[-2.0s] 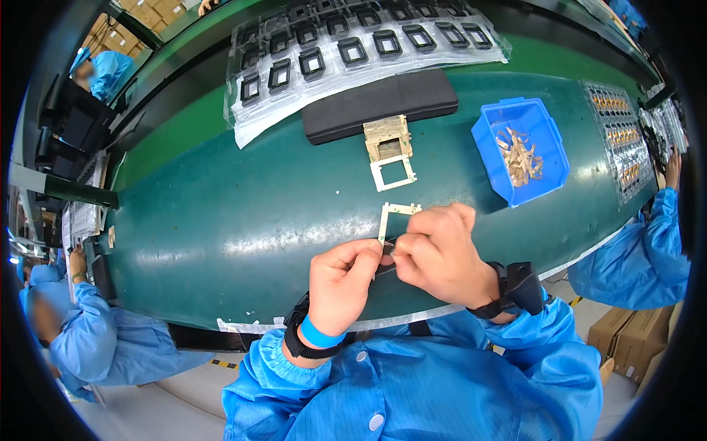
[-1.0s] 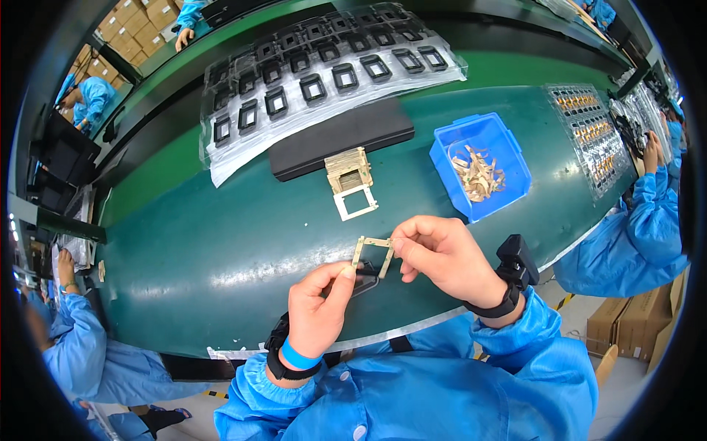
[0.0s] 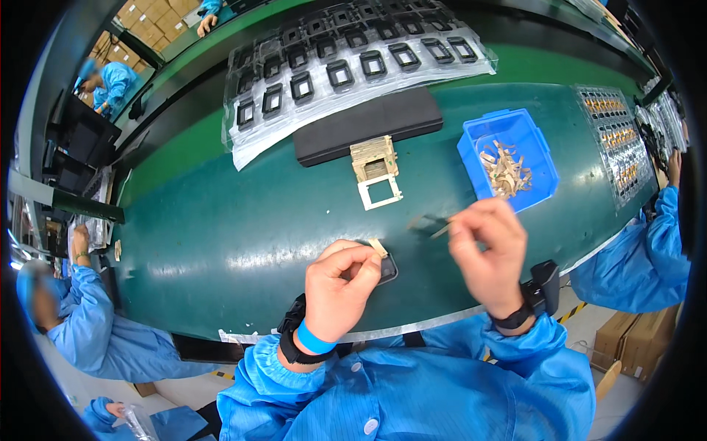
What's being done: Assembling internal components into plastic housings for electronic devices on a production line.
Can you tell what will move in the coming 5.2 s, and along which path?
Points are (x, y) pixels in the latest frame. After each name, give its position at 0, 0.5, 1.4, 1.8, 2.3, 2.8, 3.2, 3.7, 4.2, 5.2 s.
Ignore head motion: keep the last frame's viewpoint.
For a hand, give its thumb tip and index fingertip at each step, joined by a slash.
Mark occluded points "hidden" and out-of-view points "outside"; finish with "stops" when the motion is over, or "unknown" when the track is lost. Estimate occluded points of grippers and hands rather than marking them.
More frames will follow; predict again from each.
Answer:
U-shaped adhesive gasket: (429, 226) (557, 166) hidden hidden (418, 210) (415, 224) (408, 226) (413, 216) (410, 223) (400, 230)
tan backing paper piece: (378, 248) (495, 180) hidden hidden hidden hidden hidden hidden hidden hidden
left hand: (377, 264)/(380, 261) (484, 179)/(479, 174) (489, 192)/(471, 205) (423, 205)/(421, 212) (390, 227)/(389, 230) (386, 243)/(385, 245) (386, 243)/(384, 237) (350, 267)/(344, 251) (355, 272)/(353, 262) (378, 303)/(352, 259)
right hand: (454, 232)/(454, 226) (567, 190)/(566, 186) (545, 190)/(549, 178) (463, 229)/(456, 221) (433, 214)/(430, 210) (425, 222)/(426, 217) (423, 224)/(426, 222) (436, 206)/(439, 208) (430, 216)/(435, 215) (420, 224)/(424, 223)

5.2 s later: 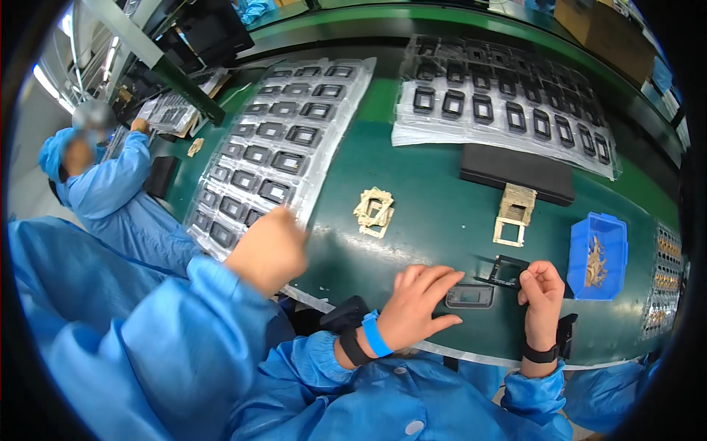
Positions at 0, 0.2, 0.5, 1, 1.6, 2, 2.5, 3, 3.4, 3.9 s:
U-shaped adhesive gasket: (507, 272) (512, 272) (512, 265) (520, 274) (479, 294) (468, 296) stops
left hand: (456, 324)/(462, 277) (462, 322)/(469, 278) (463, 319)/(470, 273) (475, 321)/(476, 274) (448, 323)/(448, 286) (447, 320)/(451, 302) (447, 322)/(449, 307) (447, 321)/(450, 307) (443, 320)/(452, 299) (445, 319)/(451, 290)
right hand: (524, 276)/(527, 277) (529, 277)/(533, 278) (535, 266)/(536, 268) (544, 270)/(544, 270) (493, 300)/(495, 300) (484, 302)/(487, 303) stops

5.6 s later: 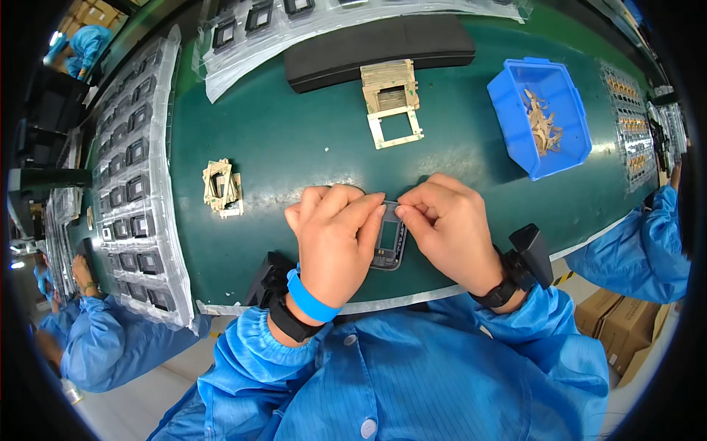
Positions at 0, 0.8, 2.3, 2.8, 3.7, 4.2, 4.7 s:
black plastic housing: (388, 236) (370, 241) (376, 236) (374, 239) (378, 239) (372, 245) (384, 235)
left hand: (376, 215)/(378, 203) (367, 275)/(375, 261) (383, 273)/(387, 251) (362, 271)/(372, 262) (358, 240)/(355, 233) (356, 237)/(357, 232) (363, 244)/(359, 233)
right hand: (406, 211)/(410, 212) (408, 247)/(386, 232) (381, 232)/(368, 227) (553, 142)/(557, 138) (521, 166)/(519, 139) (385, 232)/(388, 231) (403, 245)/(399, 207)

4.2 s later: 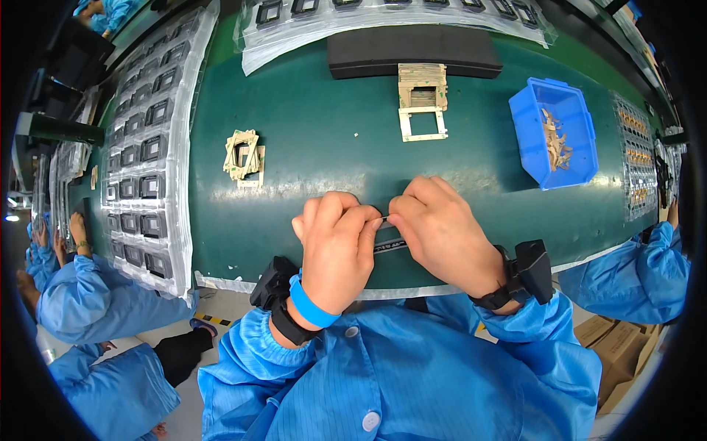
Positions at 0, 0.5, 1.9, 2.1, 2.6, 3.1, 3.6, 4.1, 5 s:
black plastic housing: (386, 235) (398, 226) (393, 233) (392, 233) (394, 225) (394, 222) (388, 224) (394, 224) outside
thin tan backing strip: hidden hidden (393, 222) (391, 222) (552, 127) hidden hidden hidden hidden
left hand: (371, 225)/(372, 220) (376, 232)/(375, 221) (399, 264)/(384, 236) (397, 263)/(384, 236) (376, 252)/(350, 195) (384, 248)/(342, 186) (384, 250)/(343, 184) (380, 248)/(340, 185) (362, 257)/(352, 231)
right hand: (400, 223)/(403, 222) (416, 237)/(417, 201) (412, 216)/(416, 211) (412, 221)/(414, 214) (562, 135)/(568, 131) (427, 242)/(402, 229) (417, 229)/(384, 222) (456, 226)/(420, 217) outside

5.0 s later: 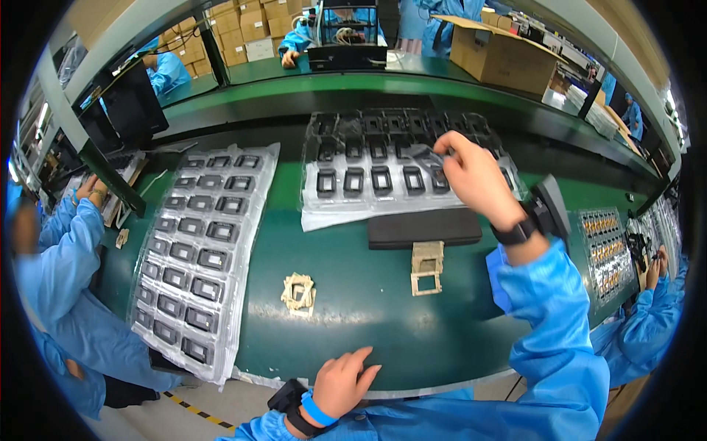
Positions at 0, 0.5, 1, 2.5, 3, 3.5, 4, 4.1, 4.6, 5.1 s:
bunch of tan adhesive frames: (298, 294) (298, 294) (298, 294) (335, 315) (367, 326) (371, 319) (401, 322) (405, 314) (410, 312) (418, 284)
left hand: (377, 371)/(371, 353) (372, 374)/(372, 363) (373, 375)/(372, 366) (345, 333)/(313, 306) (364, 335)/(364, 311) (363, 331)/(356, 305) (385, 322)/(391, 310) (391, 319)/(399, 308) (398, 318)/(402, 305) (414, 292)/(410, 281)
right hand: (451, 164)/(443, 155) (367, 119)/(370, 122) (300, 269)/(308, 258) (347, 316)/(341, 302) (378, 335)/(371, 322) (383, 332)/(377, 316) (403, 333)/(403, 314) (417, 326)/(417, 307) (428, 302)/(428, 298) (434, 282)/(434, 272)

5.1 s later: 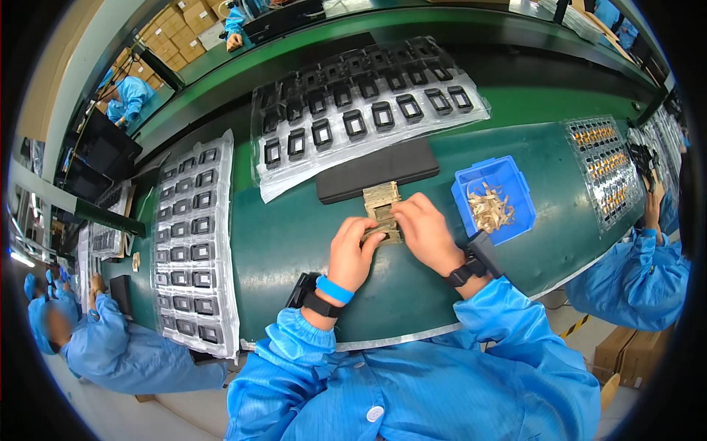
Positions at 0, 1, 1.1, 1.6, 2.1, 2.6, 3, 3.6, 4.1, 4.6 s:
bunch of tan adhesive frames: (381, 228) (382, 212) (383, 212) (383, 211) (381, 210) (382, 210) (382, 216) stops
left hand: (380, 237)/(374, 226) (380, 232)/(364, 204) (379, 231)/(363, 200) (381, 234)/(370, 211) (377, 233)/(362, 201) (375, 228)/(365, 217) (383, 245)/(366, 219) (381, 243)/(362, 221) (386, 260)/(374, 241) (394, 264)/(383, 244)
right hand: (399, 223)/(397, 213) (397, 227)/(399, 198) (396, 226)/(400, 196) (398, 225)/(405, 198) (395, 226)/(399, 203) (396, 223)/(398, 205) (396, 227)/(397, 207) (403, 236)/(411, 211) (350, 100)/(348, 92) (310, 92)/(329, 86)

